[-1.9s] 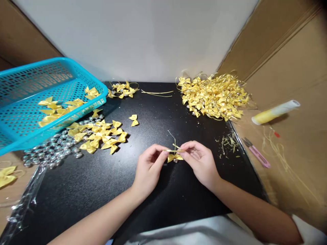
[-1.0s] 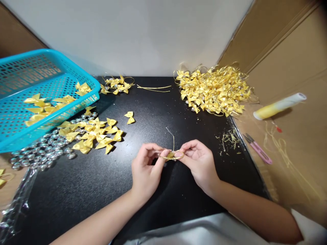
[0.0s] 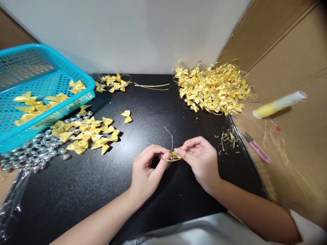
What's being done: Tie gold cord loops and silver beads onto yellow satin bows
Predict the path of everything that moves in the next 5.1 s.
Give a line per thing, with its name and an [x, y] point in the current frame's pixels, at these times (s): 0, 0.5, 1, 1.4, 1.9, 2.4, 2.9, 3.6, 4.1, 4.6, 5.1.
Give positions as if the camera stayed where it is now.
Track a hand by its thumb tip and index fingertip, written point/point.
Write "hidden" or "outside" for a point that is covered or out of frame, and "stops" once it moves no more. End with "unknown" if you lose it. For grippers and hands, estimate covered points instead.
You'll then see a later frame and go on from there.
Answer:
left hand: [169, 155]/[170, 157] [170, 154]/[171, 157] [171, 156]/[173, 158] [169, 155]/[171, 158] [170, 157]/[172, 159] [169, 159]/[171, 156] [166, 157]/[166, 158] [172, 159]/[170, 156] [174, 158]/[169, 156] [169, 159]/[168, 163] [169, 155]/[159, 153]
right hand: [176, 151]/[188, 148] [176, 151]/[187, 149] [176, 150]/[187, 149] [175, 155]/[180, 149] [177, 154]/[174, 155] [178, 153]/[177, 160] [178, 153]/[178, 161] [177, 153]/[176, 159] [176, 153]/[177, 161] [174, 154]/[171, 151] [174, 156]/[172, 162]

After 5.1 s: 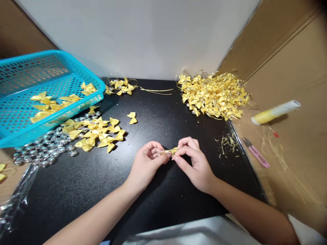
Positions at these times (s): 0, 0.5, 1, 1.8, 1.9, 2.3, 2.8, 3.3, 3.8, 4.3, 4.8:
yellow satin bow with gold cord and silver bead: [173, 152] [168, 146] [171, 159] [175, 157] [172, 153] stops
left hand: [171, 155]/[162, 153] [167, 150]/[163, 146] [171, 163]/[170, 158] [176, 162]/[176, 160] [175, 158]/[173, 156] [172, 155]/[164, 155] [173, 155]/[168, 158] [172, 157]/[169, 156] [173, 158]/[169, 157] [172, 158]/[169, 157] [173, 157]/[166, 155]
right hand: [177, 156]/[174, 162] [178, 166]/[177, 171] [177, 153]/[177, 155] [191, 150]/[188, 151] [188, 154]/[183, 157] [183, 154]/[178, 158] [183, 153]/[176, 158] [182, 154]/[177, 158] [182, 153]/[176, 159] [183, 154]/[175, 158] [179, 153]/[175, 160]

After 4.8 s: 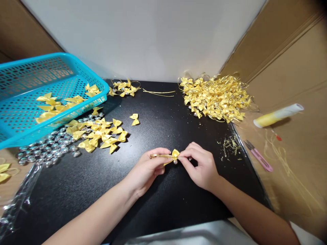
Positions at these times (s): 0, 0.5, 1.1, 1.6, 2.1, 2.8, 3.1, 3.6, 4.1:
left hand: [175, 159]/[169, 157] [172, 158]/[165, 158] [171, 157]/[162, 156] [171, 155]/[162, 154] [171, 153]/[163, 154] [172, 156]/[169, 156] [173, 157]/[170, 156] [171, 156]/[162, 153] [171, 158]/[163, 154]
right hand: [181, 155]/[178, 162] [184, 154]/[178, 160] [181, 155]/[178, 160] [178, 154]/[176, 161] [176, 156]/[174, 160] [175, 157]/[177, 164] [173, 157]/[176, 164] [179, 159]/[179, 160] [182, 156]/[178, 162]

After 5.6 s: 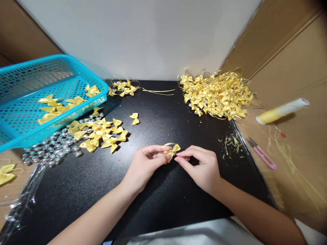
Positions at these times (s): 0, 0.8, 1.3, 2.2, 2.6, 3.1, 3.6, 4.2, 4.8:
left hand: [174, 157]/[171, 151] [173, 156]/[169, 151] [175, 155]/[169, 151] [171, 154]/[168, 160] [171, 151]/[169, 159] [171, 151]/[168, 157] [170, 152]/[168, 158] [171, 151]/[169, 158] [174, 153]/[171, 160]

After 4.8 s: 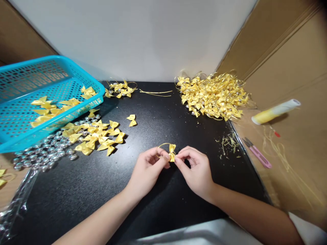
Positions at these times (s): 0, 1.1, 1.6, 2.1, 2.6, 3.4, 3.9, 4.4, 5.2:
left hand: [171, 155]/[169, 162] [169, 152]/[167, 162] [168, 154]/[169, 161] [168, 155]/[169, 160] [169, 155]/[169, 162] [168, 155]/[168, 161] [167, 154]/[168, 161] [169, 155]/[168, 162] [173, 156]/[168, 154]

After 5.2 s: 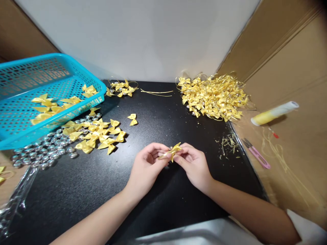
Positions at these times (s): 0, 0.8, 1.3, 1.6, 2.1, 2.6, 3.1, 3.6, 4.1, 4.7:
yellow satin bow with gold cord and silver bead: [173, 152] [174, 154] [172, 154] [172, 155] [172, 157] [173, 157] [171, 166] [169, 165] [178, 165] [179, 162]
pink thread snips: [257, 154] [257, 154] [257, 154] [257, 154] [257, 154] [257, 154] [257, 154] [256, 151] [195, 175] [184, 171]
left hand: [174, 155]/[168, 153] [169, 160]/[166, 161] [172, 156]/[162, 153] [172, 156]/[167, 154] [172, 155]/[171, 155] [178, 161]/[179, 160] [177, 158]/[176, 159] [174, 157]/[173, 157] [177, 156]/[177, 157] [179, 161]/[179, 163]
right hand: [172, 156]/[175, 158] [176, 154]/[174, 158] [188, 151]/[185, 155] [185, 152]/[186, 150] [181, 153]/[182, 152] [178, 151]/[179, 150] [196, 138]/[196, 132] [252, 151]/[252, 153] [179, 175]/[179, 165] [176, 164]/[172, 165]

